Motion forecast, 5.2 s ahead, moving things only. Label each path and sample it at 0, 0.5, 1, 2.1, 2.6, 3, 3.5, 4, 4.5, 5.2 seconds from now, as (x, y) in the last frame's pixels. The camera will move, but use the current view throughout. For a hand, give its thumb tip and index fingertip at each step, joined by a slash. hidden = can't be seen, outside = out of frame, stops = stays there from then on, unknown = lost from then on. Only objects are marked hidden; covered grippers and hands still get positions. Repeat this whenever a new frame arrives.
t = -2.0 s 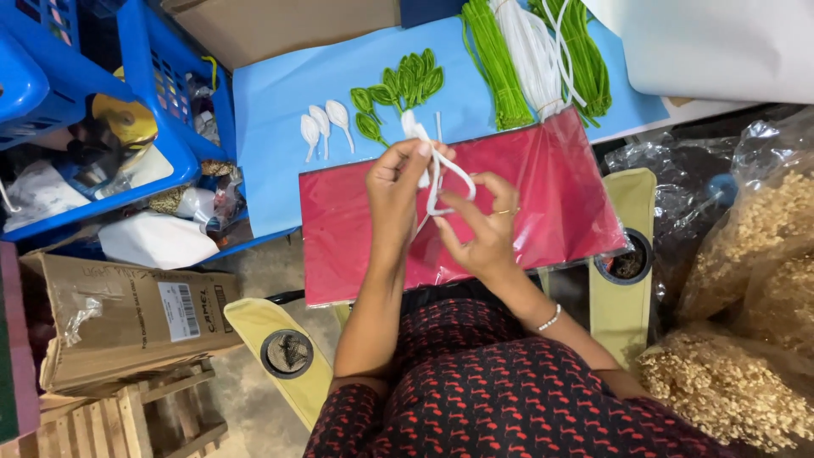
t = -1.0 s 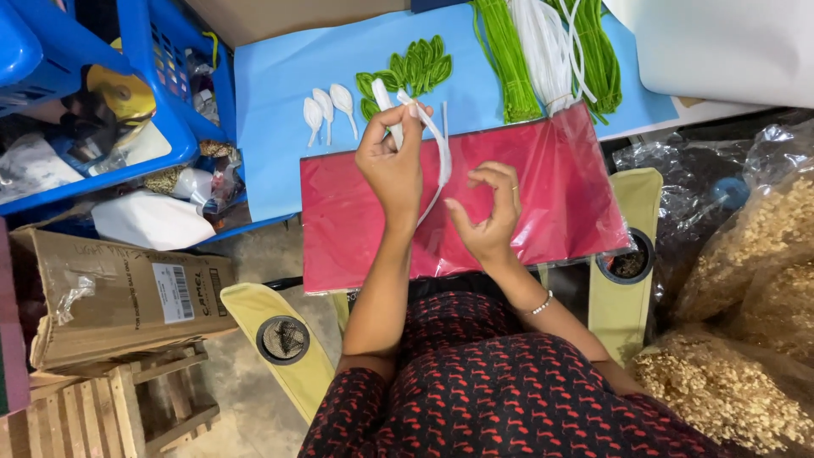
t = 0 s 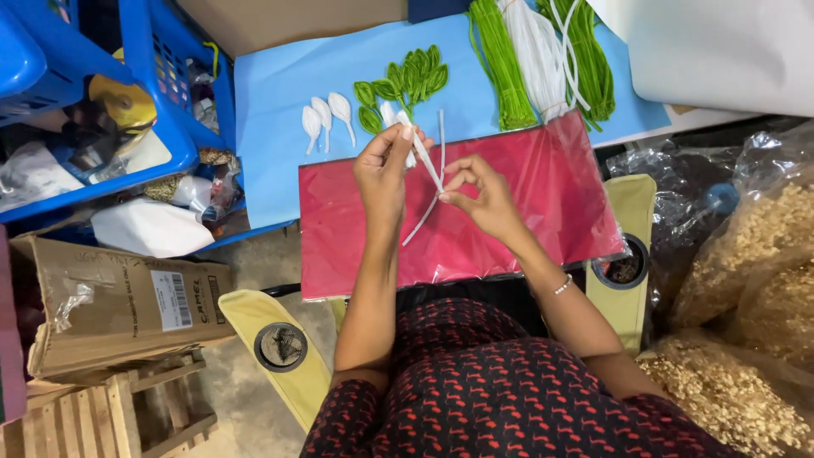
white pipe cleaner: (425, 155) (425, 152) (424, 152) (431, 150) (443, 171) (445, 141) (430, 144) (437, 143) (432, 143) (432, 168)
bunch of folded white pipe cleaners: (392, 122) (382, 118) (373, 116) (383, 111) (414, 118) (408, 112) (381, 109) (395, 113) (383, 110) (404, 117)
left hand: (407, 131)/(410, 125) (399, 125)/(402, 120) (395, 126)/(398, 122) (405, 121)/(409, 114) (425, 122)/(433, 116) (437, 123)/(438, 114) (404, 113)/(410, 116) (418, 119)/(424, 122) (406, 113)/(410, 117) (411, 125)/(420, 125)
right hand: (442, 196)/(446, 166) (445, 190)/(449, 188) (449, 191)/(452, 185) (456, 198)/(464, 188) (468, 190)/(453, 187) (448, 172)/(452, 151) (470, 172)/(468, 163) (448, 184)/(446, 177) (449, 191)/(458, 183) (454, 218)/(458, 197)

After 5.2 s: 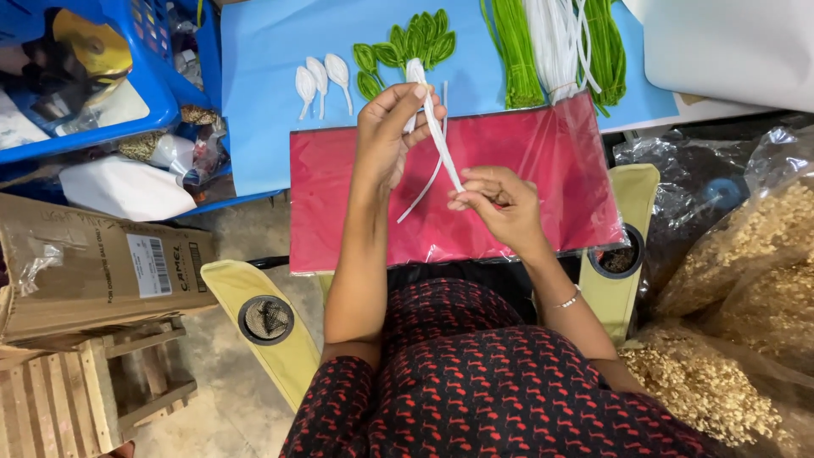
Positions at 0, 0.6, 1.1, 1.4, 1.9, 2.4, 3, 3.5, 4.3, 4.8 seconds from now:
white pipe cleaner: (440, 140) (454, 138) (464, 129) (461, 119) (457, 117) (457, 116) (445, 117) (439, 114) (435, 108) (443, 113)
bunch of folded white pipe cleaners: (413, 81) (440, 91) (433, 87) (427, 97) (420, 94) (425, 96) (418, 99) (415, 98) (406, 82) (408, 79)
left hand: (421, 90)/(430, 92) (455, 98)/(460, 101) (456, 105)/(461, 100) (450, 115)/(453, 106) (444, 118)/(445, 112) (447, 119)/(451, 113) (441, 113)/(443, 104) (438, 111)/(435, 108) (432, 91)/(437, 90) (437, 92)/(440, 90)
right hand: (459, 196)/(465, 174) (449, 172)/(449, 173) (473, 154)/(472, 153) (461, 147)/(474, 133) (452, 143)/(463, 134) (450, 145)/(458, 135) (445, 141)/(450, 138) (444, 140)/(453, 138) (444, 130)/(445, 126) (442, 133)/(464, 113)

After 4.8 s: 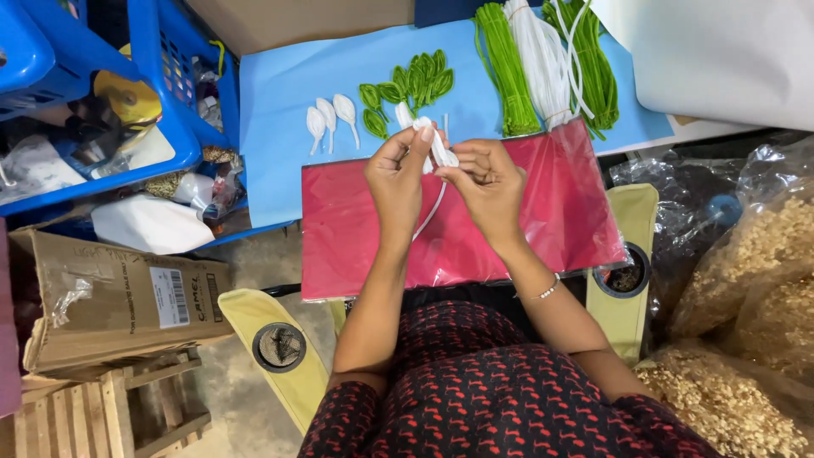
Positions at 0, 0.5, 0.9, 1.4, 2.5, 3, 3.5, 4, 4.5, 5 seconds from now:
bunch of folded white pipe cleaners: (406, 120) (409, 127) (412, 129) (415, 123) (413, 119) (417, 121) (413, 117) (404, 119) (414, 124) (428, 145)
left hand: (432, 130)/(435, 128) (440, 138)/(434, 134) (439, 145)/(437, 141) (443, 137)/(446, 131) (438, 137)/(442, 127) (444, 137)/(445, 128) (442, 134)/(442, 123) (431, 132)/(431, 120) (441, 138)/(441, 128) (436, 136)/(444, 131)
right hand: (439, 166)/(458, 147) (435, 176)/(442, 158) (437, 178)/(440, 167) (440, 175)/(445, 166) (440, 175)/(435, 174) (443, 178)/(443, 167) (443, 168)/(440, 166) (437, 174)/(444, 155) (448, 172)/(446, 171) (481, 148)/(464, 145)

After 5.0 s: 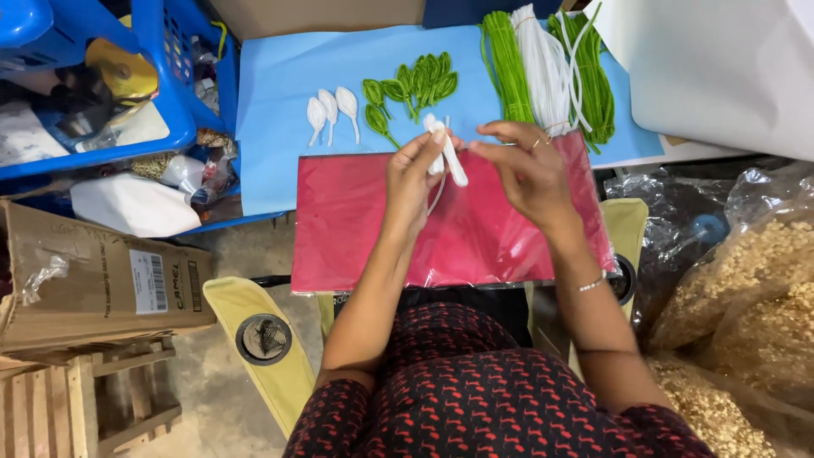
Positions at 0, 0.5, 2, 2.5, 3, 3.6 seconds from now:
white pipe cleaner: (453, 159) (501, 172) (475, 172) (473, 180) hidden hidden
bunch of folded white pipe cleaners: (434, 142) (446, 162) (463, 187) (465, 194) (473, 189) (469, 200)
left hand: (443, 134)/(450, 131) (457, 166)/(464, 147) (465, 205)/(483, 204) (471, 209)/(488, 208) (482, 210)/(497, 205) (470, 220)/(497, 215)
right hand: (488, 149)/(473, 145) (512, 171)/(497, 175) (474, 171)/(467, 153) (472, 187)/(466, 167) (467, 181)/(461, 164) (469, 202)/(463, 176)

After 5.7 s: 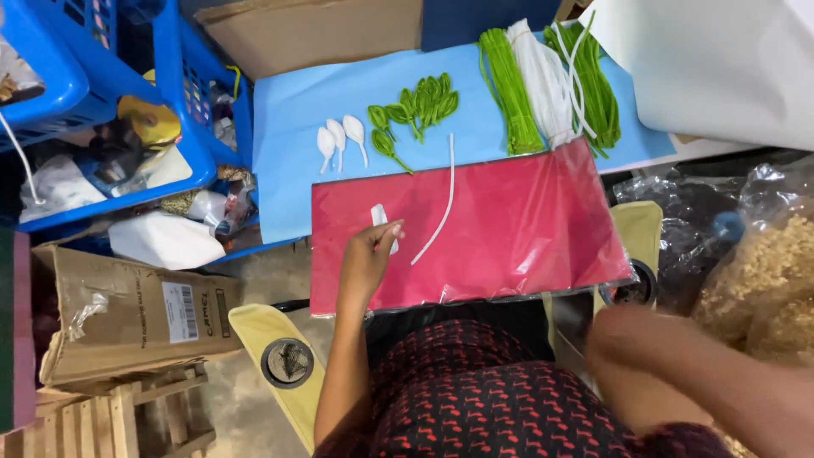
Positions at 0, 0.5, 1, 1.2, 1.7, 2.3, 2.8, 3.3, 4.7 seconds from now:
bunch of folded white pipe cleaners: (384, 226) (390, 251) (430, 240) (400, 216) (450, 220) (462, 222) (450, 171) (459, 183) (360, 109)
white pipe cleaner: (449, 204) (471, 213) (419, 215) (410, 231) (473, 288) (484, 290) (481, 217) (486, 276) (438, 163)
left hand: (397, 228)/(406, 232) (401, 254)/(409, 245) (441, 234)/(450, 235) (407, 209)/(419, 210) (466, 225)/(476, 233) (477, 245)/(484, 242) (482, 196)/(489, 173) (488, 203)/(491, 199) (384, 108)/(397, 104)

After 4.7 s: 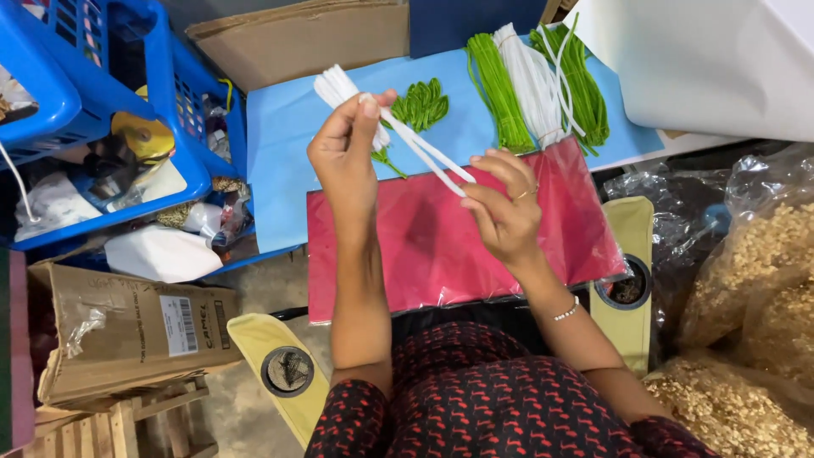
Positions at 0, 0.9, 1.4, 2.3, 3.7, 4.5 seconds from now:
bunch of folded white pipe cleaners: (348, 104) (427, 141) (372, 134) (370, 150) (375, 146) (424, 155)
white pipe cleaner: (427, 153) (462, 163) (434, 173) (439, 193) (446, 197) (479, 195)
left hand: (372, 103)/(385, 98) (461, 156)/(461, 149) (416, 142)/(417, 135) (411, 160)/(413, 155) (412, 158)/(413, 153) (461, 168)/(463, 162)
right hand: (463, 196)/(462, 189) (463, 177)/(456, 182) (458, 209)/(446, 216) (463, 226)/(449, 228) (480, 238)/(473, 248) (465, 217)/(481, 184)

